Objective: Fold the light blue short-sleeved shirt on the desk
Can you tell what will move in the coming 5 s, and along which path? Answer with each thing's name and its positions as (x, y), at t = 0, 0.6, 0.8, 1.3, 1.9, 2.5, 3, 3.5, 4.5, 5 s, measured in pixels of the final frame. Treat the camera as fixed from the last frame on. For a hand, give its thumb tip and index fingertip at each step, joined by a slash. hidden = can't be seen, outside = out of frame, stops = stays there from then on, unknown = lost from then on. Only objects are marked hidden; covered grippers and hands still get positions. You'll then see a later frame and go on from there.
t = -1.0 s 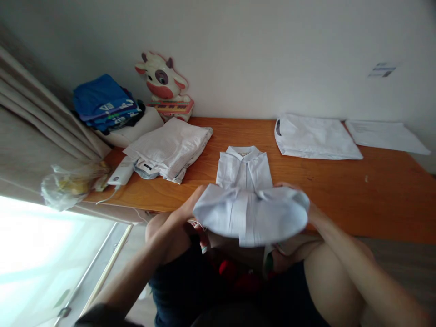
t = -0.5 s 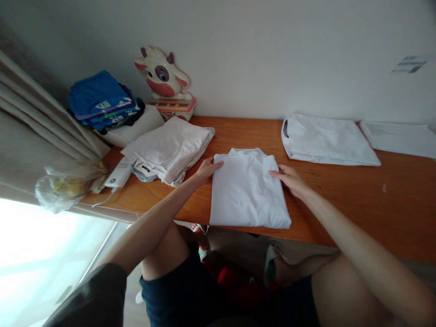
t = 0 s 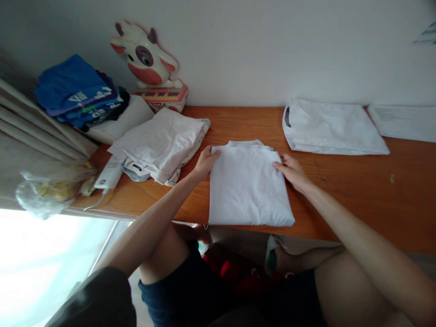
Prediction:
left hand: (222, 151)/(220, 151) (220, 200)/(209, 203) (221, 201)/(210, 204) (220, 223)/(212, 222) (225, 186)/(213, 192) (226, 168)/(221, 161) (226, 156)/(224, 158) (221, 155)/(218, 157) (219, 162)/(217, 158) (221, 165)/(222, 153)
right hand: (271, 164)/(272, 158) (284, 215)/(295, 218) (283, 217)/(295, 219) (284, 229)/(289, 222) (273, 210)/(292, 218) (273, 175)/(275, 172) (275, 165)/(275, 166) (272, 172)/(273, 164) (278, 171)/(273, 155) (277, 175)/(276, 152)

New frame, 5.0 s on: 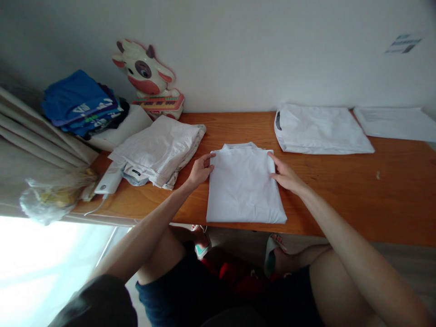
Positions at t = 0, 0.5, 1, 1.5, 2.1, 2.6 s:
left hand: (216, 168)/(216, 156) (239, 183)/(242, 167) (252, 209)/(249, 177) (245, 225)/(247, 180) (237, 227)/(245, 185) (231, 243)/(244, 197)
right hand: (270, 176)/(267, 153) (252, 184)/(250, 165) (246, 198)/(246, 174) (246, 221)/(241, 183) unknown

